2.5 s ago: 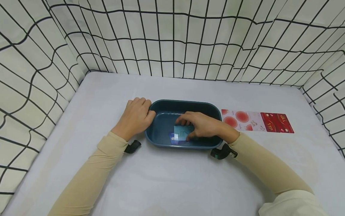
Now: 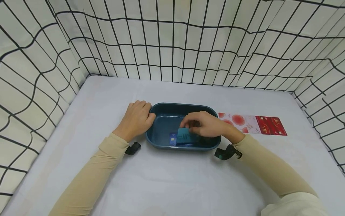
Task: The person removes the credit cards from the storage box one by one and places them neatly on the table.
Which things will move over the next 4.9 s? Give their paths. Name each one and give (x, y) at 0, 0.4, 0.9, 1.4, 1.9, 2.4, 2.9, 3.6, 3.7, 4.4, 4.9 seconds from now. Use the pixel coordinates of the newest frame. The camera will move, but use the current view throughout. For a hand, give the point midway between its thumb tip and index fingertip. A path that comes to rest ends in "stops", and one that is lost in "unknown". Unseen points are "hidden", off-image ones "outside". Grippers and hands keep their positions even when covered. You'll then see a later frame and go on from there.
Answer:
teal VIP card: (189, 136) (188, 134) (192, 131) (200, 128) (207, 127) (217, 126) (224, 126) (234, 126) (235, 126) (236, 130) (235, 132)
right hand: (179, 129) (181, 126) (187, 123) (196, 119) (205, 118) (216, 118) (223, 119) (232, 119) (233, 118) (234, 123) (233, 126)

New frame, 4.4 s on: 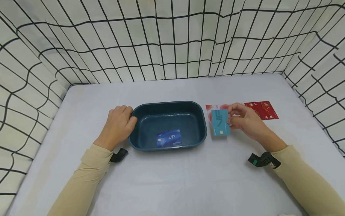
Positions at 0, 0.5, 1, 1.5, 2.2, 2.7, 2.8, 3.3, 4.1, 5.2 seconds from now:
teal VIP card: (220, 122) (221, 125) (219, 129) (220, 132) (222, 134) (220, 135) (220, 135) (221, 134) (216, 135) (216, 135)
right hand: (219, 116) (220, 119) (218, 123) (218, 125) (219, 127) (218, 129) (217, 130) (218, 129) (215, 119) (197, 108)

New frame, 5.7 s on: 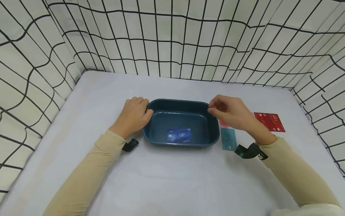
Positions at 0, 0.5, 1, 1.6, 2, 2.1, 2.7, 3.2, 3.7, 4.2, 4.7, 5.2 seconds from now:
right hand: (203, 110) (191, 113) (182, 117) (177, 120) (174, 123) (174, 124) (172, 131) (170, 132) stops

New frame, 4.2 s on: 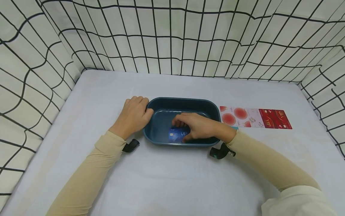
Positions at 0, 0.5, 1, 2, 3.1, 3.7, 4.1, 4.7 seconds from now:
dark blue VIP card: (180, 135) (181, 135) (181, 136) (184, 136) (186, 137) stops
right hand: (170, 133) (171, 134) (171, 134) (172, 131) (173, 132) (175, 131) (176, 131) (178, 129)

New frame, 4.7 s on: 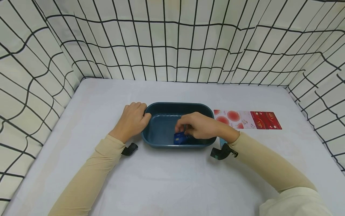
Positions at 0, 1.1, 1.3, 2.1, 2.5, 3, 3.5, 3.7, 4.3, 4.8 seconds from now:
dark blue VIP card: (184, 138) (186, 134) (187, 132) (192, 126) (197, 122) (204, 120) (212, 118) (215, 118) (224, 119) (230, 120)
right hand: (175, 131) (178, 128) (179, 127) (187, 118) (194, 113) (203, 111) (212, 110) (216, 110) (224, 111) (229, 112)

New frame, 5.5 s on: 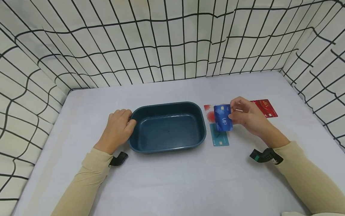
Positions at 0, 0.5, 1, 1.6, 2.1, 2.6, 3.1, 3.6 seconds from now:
dark blue VIP card: (223, 118) (228, 120) (229, 123) (232, 127) (236, 129) (235, 131) (235, 132) hidden
right hand: (222, 110) (225, 112) (227, 115) (230, 118) (234, 121) (232, 123) (231, 124) unknown

